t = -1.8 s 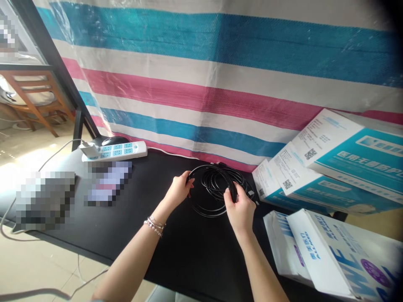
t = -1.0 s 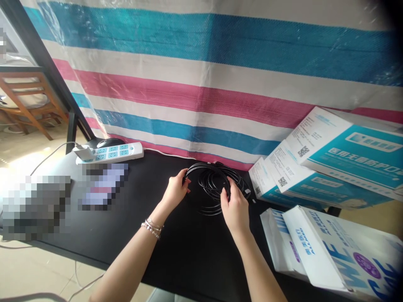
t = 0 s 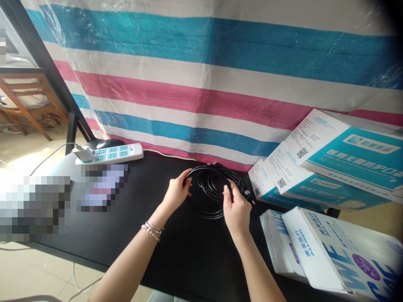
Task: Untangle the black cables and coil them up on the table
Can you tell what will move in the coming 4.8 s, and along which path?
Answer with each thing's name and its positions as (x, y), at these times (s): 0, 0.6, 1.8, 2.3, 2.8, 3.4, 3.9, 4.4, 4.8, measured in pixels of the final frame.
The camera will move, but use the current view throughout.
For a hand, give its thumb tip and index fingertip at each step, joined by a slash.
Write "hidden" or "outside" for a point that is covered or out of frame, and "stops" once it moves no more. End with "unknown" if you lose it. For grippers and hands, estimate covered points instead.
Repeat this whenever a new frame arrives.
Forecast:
thin black coiled cable: (208, 192) (207, 196) (177, 168) (170, 167) stops
left hand: (191, 179)/(191, 171) (189, 182)/(193, 173) (165, 170)/(164, 168) (160, 174)/(153, 169) unknown
right hand: (227, 188)/(227, 180) (225, 187)/(221, 187) (219, 189)/(220, 175) (217, 189)/(217, 178) (215, 190)/(216, 179) (223, 188)/(223, 183) (216, 196)/(218, 188) (223, 190)/(223, 192) (228, 186)/(227, 187)

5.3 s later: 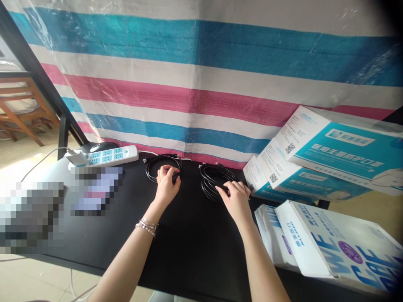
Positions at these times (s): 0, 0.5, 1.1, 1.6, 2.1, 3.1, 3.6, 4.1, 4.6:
thick black HDMI cable: (222, 179) (242, 169) (273, 165) (294, 168) (277, 167) (276, 165) (238, 169) (193, 193) (198, 193)
left hand: (177, 178)/(179, 172) (176, 177)/(179, 173) (179, 178)/(180, 175) (195, 188)/(201, 178) (203, 197)/(210, 190) (209, 208)/(218, 194) (205, 192)/(208, 188) (172, 166)/(182, 175) (180, 177)/(179, 172)
right hand: (218, 186)/(223, 189) (246, 181)/(244, 187) (275, 191)/(265, 194) (294, 199)/(279, 207) (296, 196)/(275, 204) (289, 193)/(269, 204) (243, 196)/(239, 197) (204, 206)/(209, 216) (211, 194)/(216, 195)

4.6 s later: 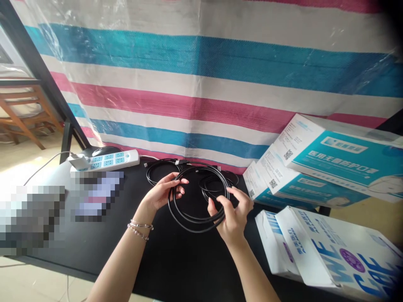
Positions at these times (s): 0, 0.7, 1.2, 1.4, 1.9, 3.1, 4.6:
thick black HDMI cable: (198, 198) (197, 183) (199, 189) (201, 192) (202, 191) (196, 200) (199, 197)
left hand: (180, 182)/(180, 177) (176, 178)/(177, 166) (175, 190)/(186, 183) (173, 178)/(186, 190) (186, 191)/(187, 188) (185, 178)/(184, 181) (186, 180)/(184, 178)
right hand: (212, 199)/(216, 200) (223, 194)/(218, 192) (227, 189)/(228, 192) (229, 189)/(228, 192) (226, 189)/(224, 191) (222, 210)/(213, 205) (234, 218)/(208, 196)

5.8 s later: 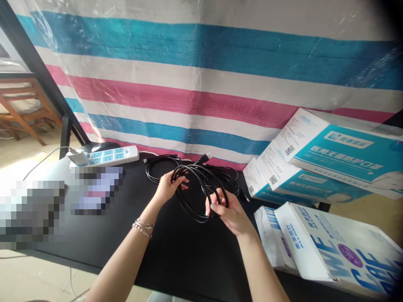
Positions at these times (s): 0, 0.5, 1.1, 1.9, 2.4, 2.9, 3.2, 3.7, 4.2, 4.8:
thick black HDMI cable: (200, 192) (199, 194) (198, 195) (189, 169) (193, 169) (207, 180) stops
left hand: (186, 176)/(186, 174) (185, 176)/(184, 175) (184, 174)/(183, 170) (181, 172)/(179, 171) (182, 170)/(179, 168) (185, 174)/(185, 173) stops
right hand: (210, 204)/(221, 205) (206, 211)/(213, 210) (222, 212)/(207, 194) (200, 196)/(200, 196) (209, 188)/(206, 188) (202, 192)/(205, 191) stops

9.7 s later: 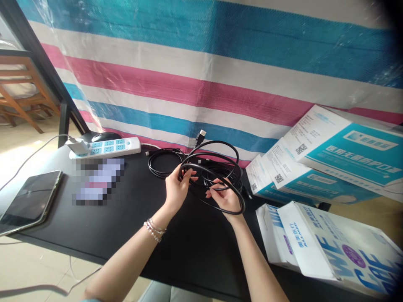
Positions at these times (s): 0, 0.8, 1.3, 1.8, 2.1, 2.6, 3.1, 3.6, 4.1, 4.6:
right hand: (210, 188)/(215, 184) (209, 188)/(215, 183) (210, 188)/(214, 183) (209, 188)/(215, 183) (209, 188)/(215, 183) (210, 188)/(215, 183) (207, 193)/(209, 187) (209, 195)/(211, 195) stops

